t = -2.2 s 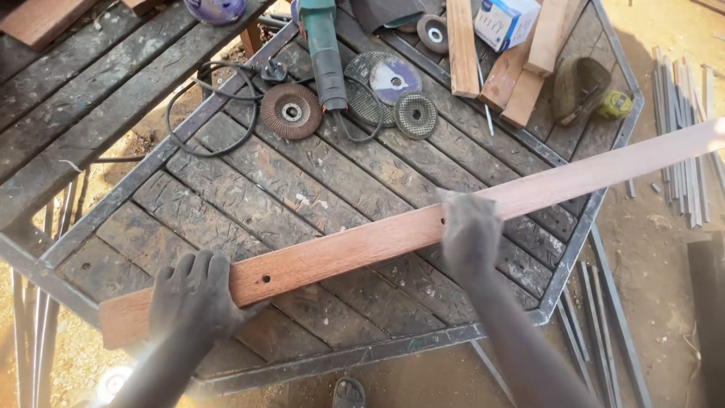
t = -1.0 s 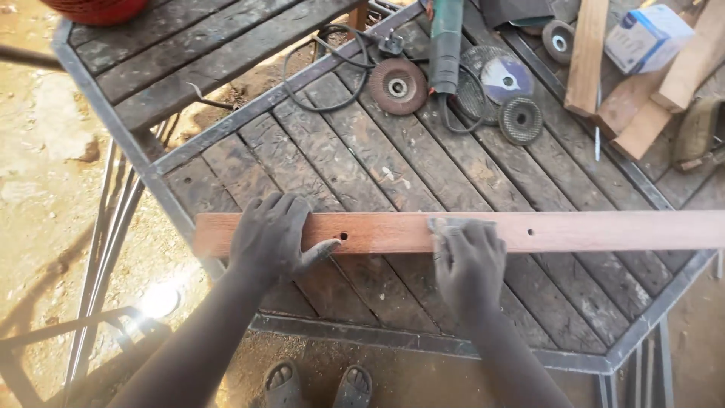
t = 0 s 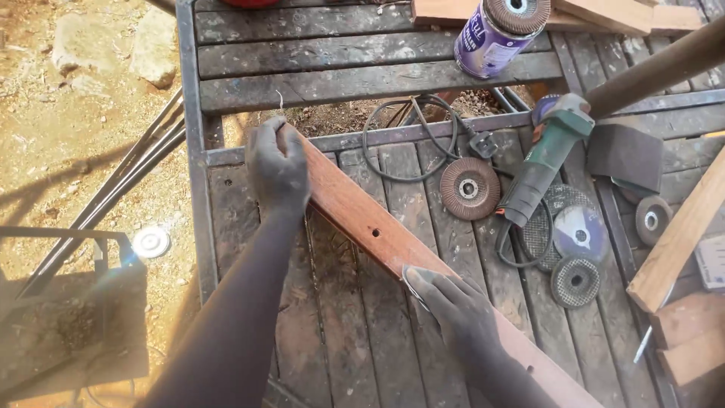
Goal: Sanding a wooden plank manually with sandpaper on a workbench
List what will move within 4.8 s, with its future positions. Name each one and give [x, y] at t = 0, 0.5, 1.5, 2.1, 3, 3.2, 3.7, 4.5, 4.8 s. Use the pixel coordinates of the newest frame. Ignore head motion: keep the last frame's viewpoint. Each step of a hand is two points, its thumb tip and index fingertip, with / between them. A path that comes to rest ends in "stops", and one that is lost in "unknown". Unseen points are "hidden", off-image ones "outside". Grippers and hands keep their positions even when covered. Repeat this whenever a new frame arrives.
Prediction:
long reddish wooden plank with drilled holes: [417, 258] [372, 229] [384, 235] [385, 257] [393, 253] [362, 226] [343, 219] [319, 164] [324, 170]
folded grey piece of sandpaper: [417, 283] [363, 222] [403, 263] [301, 156] [330, 155] [368, 219] [320, 189] [302, 187] [322, 192]
left hand: [285, 128]/[284, 121] [268, 137]/[284, 147] [266, 131]/[282, 146] [267, 128]/[288, 149] [270, 136]/[282, 160] [271, 144]/[280, 168] [273, 140]/[281, 168] [288, 138]/[299, 154] [291, 142]/[299, 152]
right hand: [417, 298]/[407, 275] [369, 234]/[352, 213] [397, 283]/[378, 265] [306, 168]/[288, 153] [332, 169]/[318, 151] [373, 233]/[355, 212] [329, 206]/[307, 182] [317, 199]/[293, 184] [329, 208]/[314, 194]

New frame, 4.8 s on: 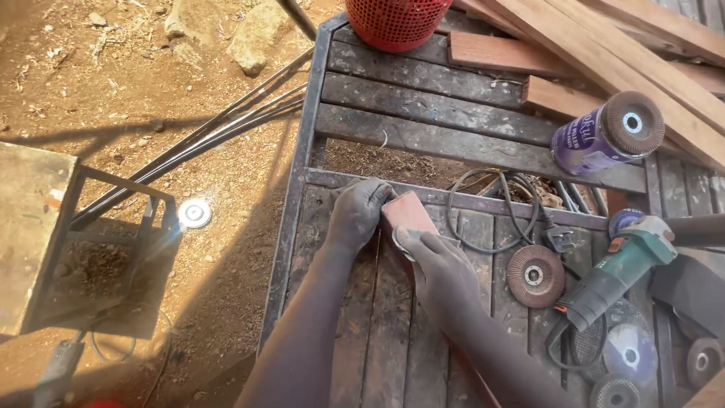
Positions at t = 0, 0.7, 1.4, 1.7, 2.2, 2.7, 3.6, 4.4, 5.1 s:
long reddish wooden plank with drilled holes: [410, 218] [404, 251] [480, 351] [508, 390] [497, 400] outside [445, 370] outside outside
folded grey piece of sandpaper: [408, 240] [411, 216] outside [445, 282] outside outside [490, 360] [480, 339] [486, 347]
left hand: [389, 184]/[391, 194] [390, 193]/[390, 201] [390, 201]/[385, 206] [387, 191]/[384, 203] [414, 206]/[405, 196] [381, 198]/[374, 198] [378, 206]/[370, 205] [378, 201]/[372, 200] [387, 196]/[383, 197]
right hand: [410, 257]/[400, 240] [411, 235]/[404, 216] [490, 384]/[482, 340] [442, 303]/[436, 264] outside outside [480, 381]/[473, 345] [473, 354]/[464, 317] [475, 371]/[468, 326]

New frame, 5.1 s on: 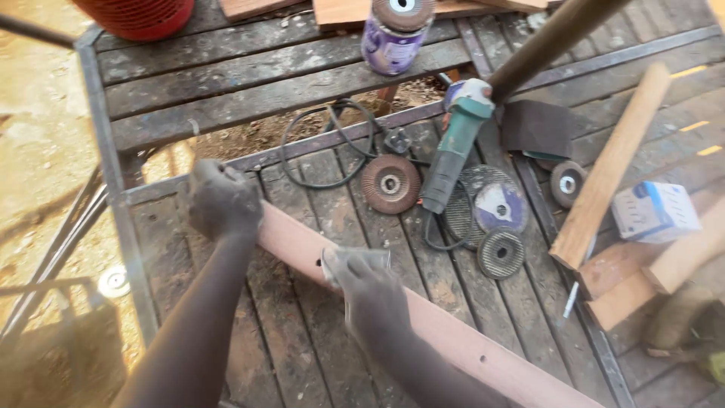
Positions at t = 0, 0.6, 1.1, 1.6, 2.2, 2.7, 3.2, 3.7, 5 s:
long reddish wooden plank with drilled holes: [428, 322] [503, 372] [458, 345] [437, 323] [471, 342] [507, 369] [540, 386] [541, 367] [438, 320]
folded grey piece of sandpaper: [353, 264] [450, 342] [464, 347] [479, 353] outside outside outside outside [534, 366]
left hand: [213, 174]/[212, 177] [219, 173]/[217, 172] [227, 167]/[221, 168] [250, 170]/[251, 169] [262, 173]/[253, 174] [373, 231]/[345, 243] [510, 400]/[527, 347] [478, 356]/[473, 311] [173, 180]/[175, 212]
right hand: [352, 289]/[327, 254] [443, 357]/[429, 331] [263, 314]/[277, 312] [454, 353]/[462, 329] outside outside outside/[596, 404] [631, 403]/[643, 394] [524, 376]/[526, 362]

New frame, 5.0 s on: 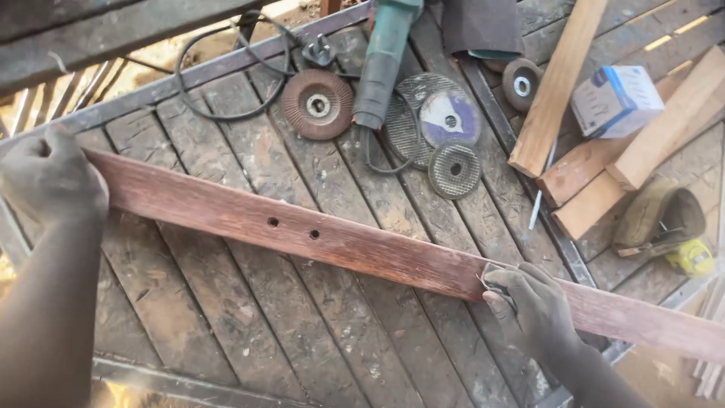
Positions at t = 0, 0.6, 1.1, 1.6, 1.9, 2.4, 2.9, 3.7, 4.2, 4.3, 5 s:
long reddish wooden plank with drilled holes: [402, 258] [397, 257] [437, 269] [363, 246] [331, 227] [262, 216] [104, 171] [237, 222] [213, 216] [157, 184] [184, 191]
folded grey piece of sandpaper: [496, 281] [479, 256] [343, 226] [213, 207] [191, 222] [301, 241] [116, 179] [136, 176] [106, 165] [178, 183] [219, 209]
left hand: [50, 134]/[60, 172] [66, 135]/[88, 157] [63, 141]/[86, 169] [55, 133]/[81, 155] [48, 138]/[68, 147] [48, 187]/[55, 170] [81, 195]/[60, 184] [91, 193]/[72, 184] [87, 194]/[79, 181] [91, 189]/[84, 177] [95, 186]/[79, 183]
right hand: [487, 294]/[489, 279] [464, 263]/[457, 258] [316, 229]/[306, 233] [175, 223]/[197, 230] [191, 243]/[187, 240] [296, 240]/[303, 237] [108, 183]/[96, 150] [114, 176]/[129, 145] [95, 160]/[109, 144] [170, 182]/[180, 166] [210, 210]/[211, 166]

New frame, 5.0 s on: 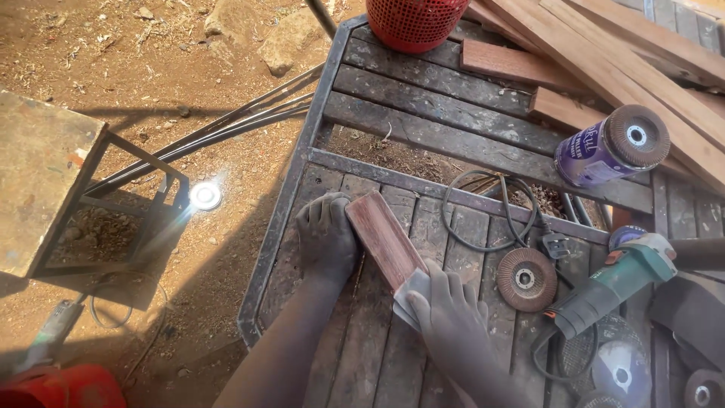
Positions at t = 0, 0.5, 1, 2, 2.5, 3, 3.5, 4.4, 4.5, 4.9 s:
long reddish wooden plank with drilled holes: [399, 263] [427, 332] [428, 319] [428, 329] [373, 224] [366, 211] [405, 304] [414, 310] stops
folded grey piece of sandpaper: [415, 297] [416, 281] [410, 262] [420, 285] [381, 258] [367, 234] [365, 204] [389, 232] [391, 230] [387, 220]
right hand: [411, 295]/[430, 262] [412, 275]/[421, 272] [409, 250]/[412, 250] [420, 269]/[415, 261] [379, 253]/[404, 222] [361, 229]/[390, 201] [360, 196]/[388, 184] [383, 224]/[399, 224] [387, 222]/[401, 223] [384, 208]/[398, 212]

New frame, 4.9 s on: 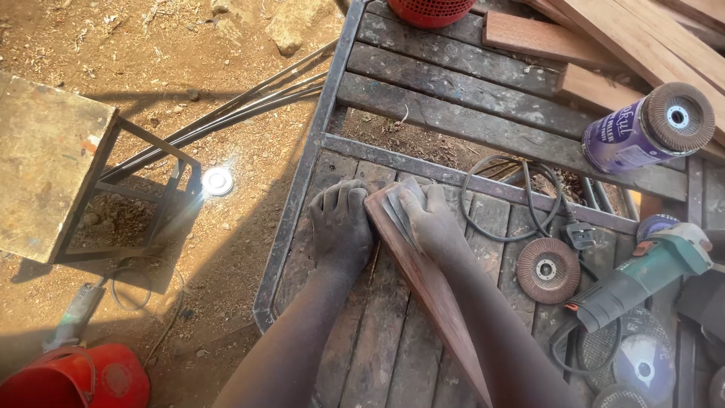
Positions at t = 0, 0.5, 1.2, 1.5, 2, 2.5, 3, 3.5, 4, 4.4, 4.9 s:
long reddish wooden plank with drilled holes: [433, 295] [457, 317] outside outside outside outside outside outside outside outside outside
folded grey piece of sandpaper: [402, 205] [494, 375] outside outside outside outside outside outside outside outside outside
left hand: [369, 207]/[365, 199] [363, 207]/[366, 198] [369, 204]/[367, 194] [361, 204]/[360, 194] [409, 188]/[410, 171] [497, 317]/[480, 312] [499, 313]/[483, 310] [498, 316]/[481, 309] [501, 317]/[482, 311] [499, 319]/[482, 311] [495, 321]/[475, 311]
right hand: [400, 193]/[413, 197] [492, 382]/[522, 339] outside outside outside outside outside outside outside outside outside

